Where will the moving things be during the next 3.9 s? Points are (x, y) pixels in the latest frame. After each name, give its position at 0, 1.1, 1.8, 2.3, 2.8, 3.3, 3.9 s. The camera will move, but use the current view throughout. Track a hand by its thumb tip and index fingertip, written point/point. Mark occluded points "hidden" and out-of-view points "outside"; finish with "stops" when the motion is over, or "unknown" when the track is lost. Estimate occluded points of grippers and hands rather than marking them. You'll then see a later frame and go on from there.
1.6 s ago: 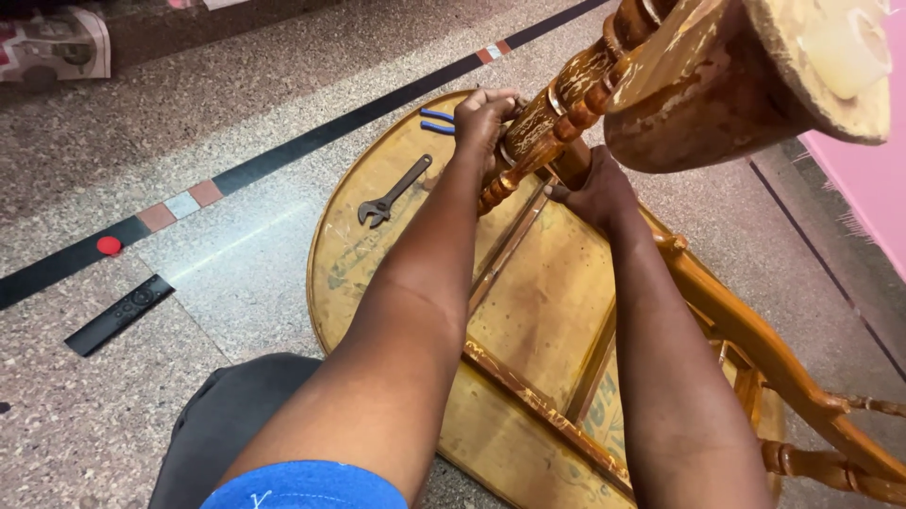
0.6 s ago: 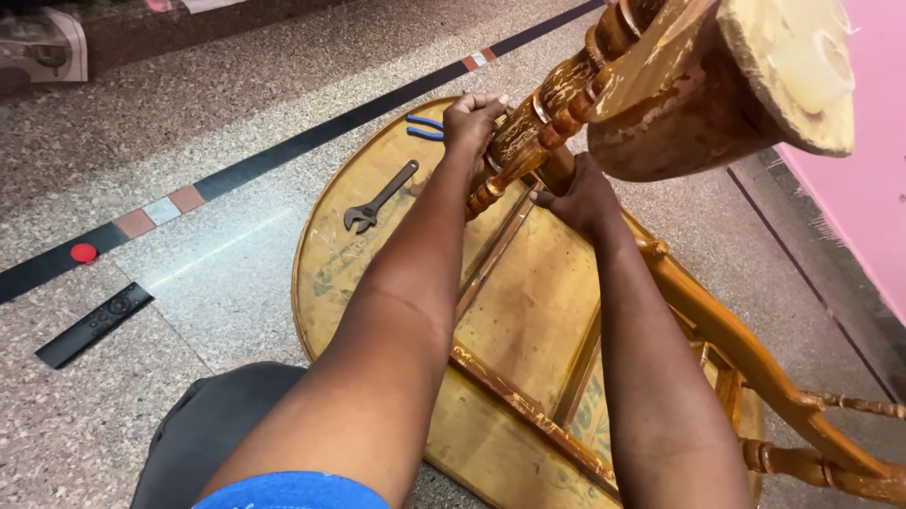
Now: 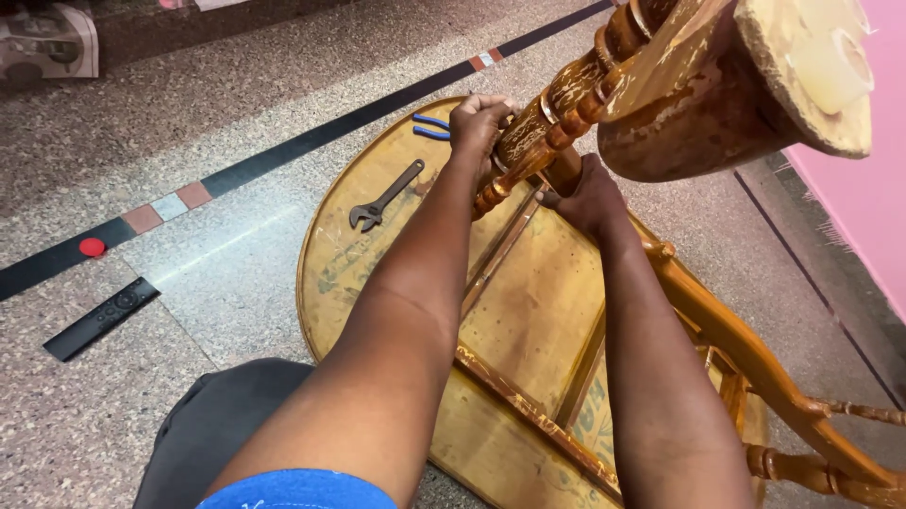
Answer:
long rusty metal bolt: (507, 120) (511, 109) (499, 98) (481, 92) (469, 100) (530, 262) (700, 402)
left hand: (512, 105)/(508, 102) (498, 92)/(493, 89) (477, 69)/(471, 67) (450, 66)/(441, 67) (439, 64)/(434, 59) (507, 199)/(494, 200) (678, 394)/(682, 361)
right hand: (536, 200)/(576, 172) (537, 203)/(578, 172) (538, 204)/(581, 174) (536, 208)/(579, 172) (543, 225)/(603, 160) (578, 262)/(549, 265) (720, 417)/(713, 402)

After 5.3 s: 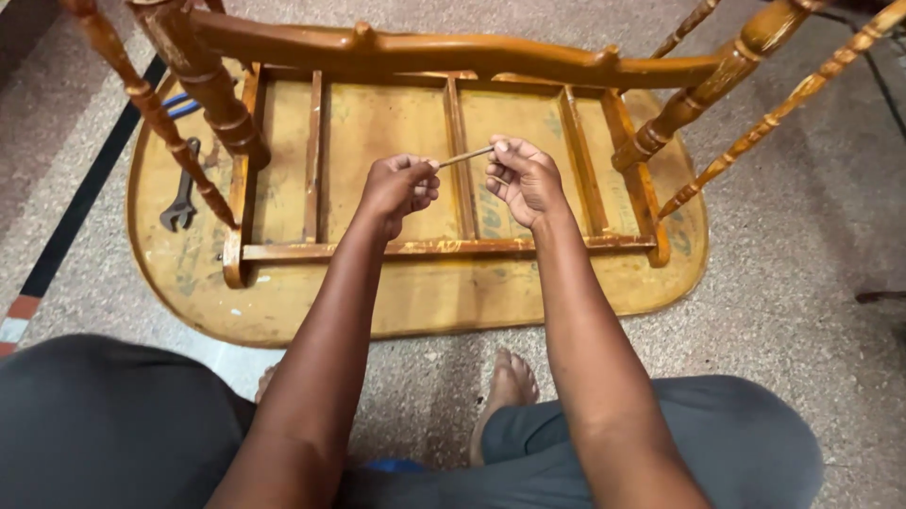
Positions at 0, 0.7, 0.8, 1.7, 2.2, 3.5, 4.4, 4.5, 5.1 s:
long rusty metal bolt: (462, 157) (445, 216) (440, 225) (424, 214) stops
left hand: (434, 162)/(434, 168) (421, 205)/(427, 211) (415, 207)/(420, 215) (392, 203)/(399, 214) (435, 186)/(446, 191) (513, 52)/(508, 27) (511, 115)/(483, 65) (512, 113)/(485, 62) (532, 69)/(509, 52)
right hand: (501, 144)/(495, 139) (472, 223)/(470, 216) (466, 229)/(464, 222) (462, 214)/(451, 222) (483, 196)/(471, 202) outside (635, 35)/(634, 39) (636, 38)/(635, 41) (702, 35)/(692, 53)

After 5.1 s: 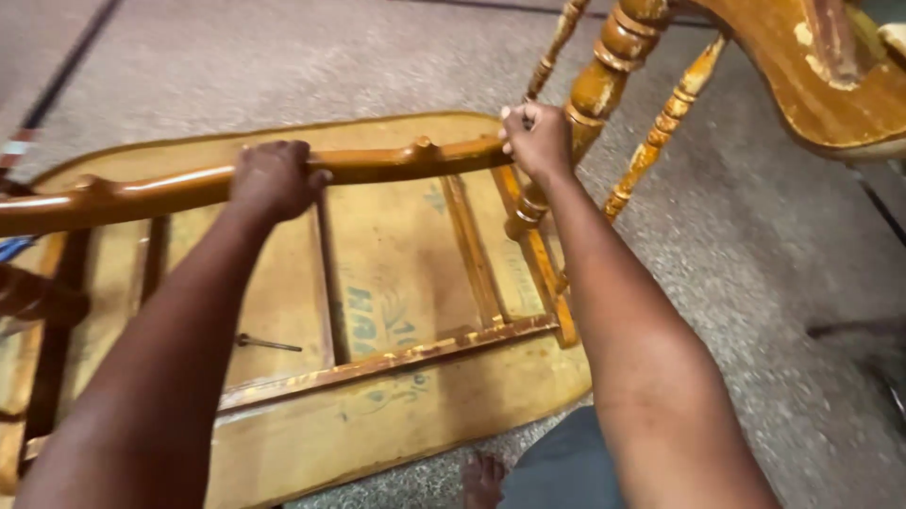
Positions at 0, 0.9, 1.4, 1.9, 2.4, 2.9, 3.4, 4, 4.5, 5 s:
left hand: (328, 176)/(303, 160) (323, 176)/(291, 160) (326, 175)/(291, 159) (321, 183)/(293, 167) (317, 189)/(285, 180) (320, 187)/(288, 174) (320, 186)/(288, 173) (317, 187)/(284, 174) (311, 184)/(277, 173) (312, 185)/(276, 173)
right hand: (506, 109)/(505, 127) (609, 167)/(585, 174) (632, 140)/(626, 150) (607, 116)/(600, 140) (602, 139)/(594, 139) (599, 134)/(596, 144) (598, 130)/(597, 147) (598, 126)/(594, 137) (600, 129)/(596, 124) (594, 129)/(594, 134)

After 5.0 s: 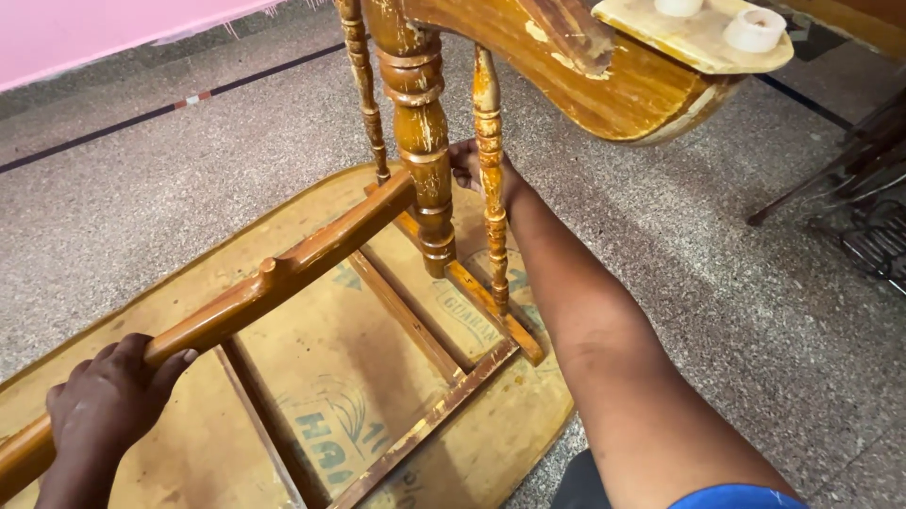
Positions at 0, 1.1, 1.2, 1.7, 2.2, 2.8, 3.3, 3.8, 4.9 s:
long rusty metal bolt: hidden hidden hidden hidden hidden hidden (459, 170) (455, 152) (458, 167)
left hand: (189, 356)/(146, 362) (192, 358)/(147, 355) (192, 358)/(147, 354) (189, 358)/(147, 360) (189, 358)/(145, 358) (191, 358)/(146, 359) (191, 355)/(149, 353) (421, 232)/(406, 194) (426, 207)/(397, 162)
right hand: (451, 151)/(454, 156) (450, 141)/(455, 161) (450, 146)/(451, 156) (446, 144)/(454, 163) (446, 141)/(453, 163) (449, 141)/(448, 160) (458, 154)/(452, 158) (466, 149)/(473, 149) (450, 151)/(443, 157)

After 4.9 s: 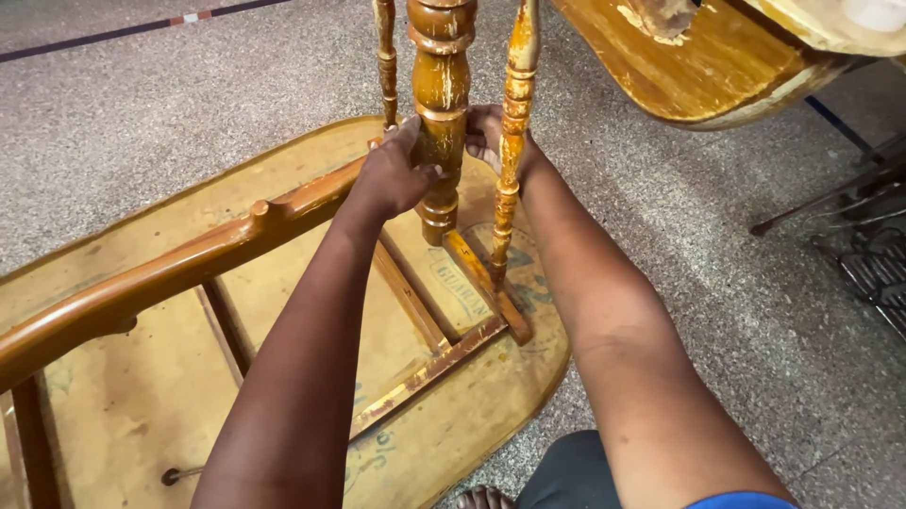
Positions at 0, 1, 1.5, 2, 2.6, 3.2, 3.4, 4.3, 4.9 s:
long rusty metal bolt: (473, 131) (487, 112) (499, 111) (563, 124) (535, 198) hidden hidden (224, 418) (230, 463)
left hand: (433, 169)/(409, 116) (432, 173)/(411, 120) (436, 175)/(412, 123) (421, 186)/(409, 135) (344, 277)/(314, 213) (179, 320)/(202, 313) (140, 357)/(145, 355) (171, 450)/(166, 445) (180, 488)/(183, 496)
right hand: (467, 113)/(459, 118) (521, 92)/(507, 99) (548, 88)/(544, 86) (571, 88)/(554, 90) (529, 153)/(517, 152) (190, 355)/(157, 328) (169, 376)/(177, 365) (240, 412)/(233, 408) (238, 454)/(240, 454)

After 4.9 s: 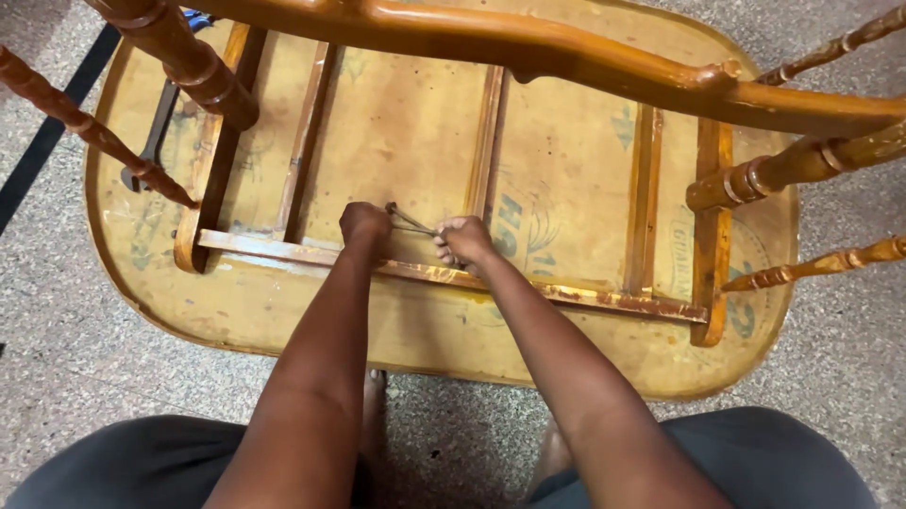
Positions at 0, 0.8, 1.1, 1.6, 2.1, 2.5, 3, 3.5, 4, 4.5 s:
left hand: (387, 218)/(383, 224) (397, 219)/(394, 231) (422, 183)/(417, 194) (388, 47)/(380, 67) outside outside outside outside outside outside
right hand: (440, 230)/(436, 231) (447, 234)/(443, 235) (458, 206)/(449, 203) (437, 152)/(424, 150) (446, 28)/(451, 5) (384, 27)/outside (395, 39)/outside (394, 45)/(410, 0) (394, 46)/(416, 10) (377, 32)/outside

